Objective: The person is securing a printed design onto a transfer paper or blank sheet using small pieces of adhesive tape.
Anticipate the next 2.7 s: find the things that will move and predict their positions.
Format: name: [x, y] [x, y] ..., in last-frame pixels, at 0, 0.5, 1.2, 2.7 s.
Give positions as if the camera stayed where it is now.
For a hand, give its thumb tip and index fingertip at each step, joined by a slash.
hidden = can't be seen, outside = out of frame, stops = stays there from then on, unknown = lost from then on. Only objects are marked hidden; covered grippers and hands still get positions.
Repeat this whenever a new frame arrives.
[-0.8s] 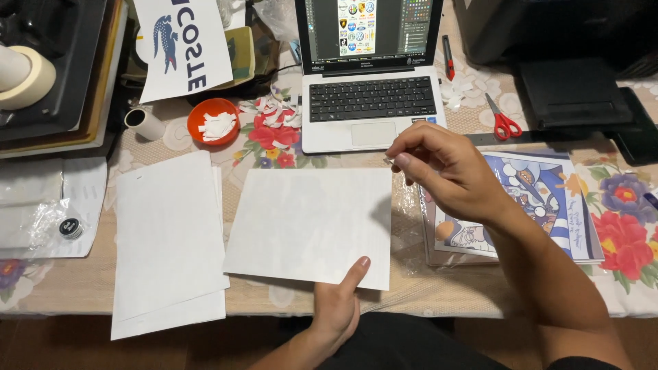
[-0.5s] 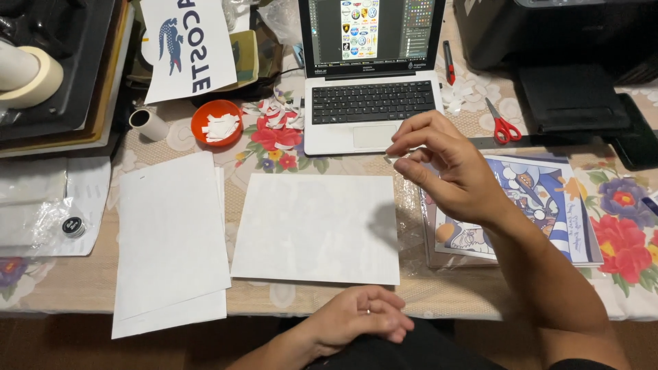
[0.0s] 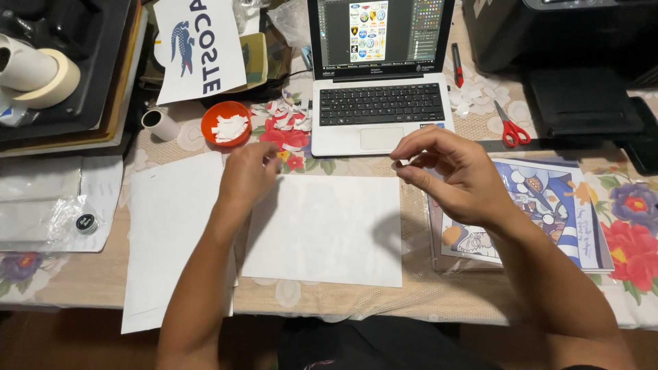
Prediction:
small piece of white adhesive tape: [398, 163] [401, 173] [387, 173] [369, 180]
left hand: [280, 160]/[280, 153] [280, 149]/[286, 149] [280, 146]/[286, 143] [362, 188]/[362, 179]
right hand: [401, 170]/[397, 155] [396, 176]/[396, 164] [383, 182]/[382, 165] [375, 185]/[395, 160]

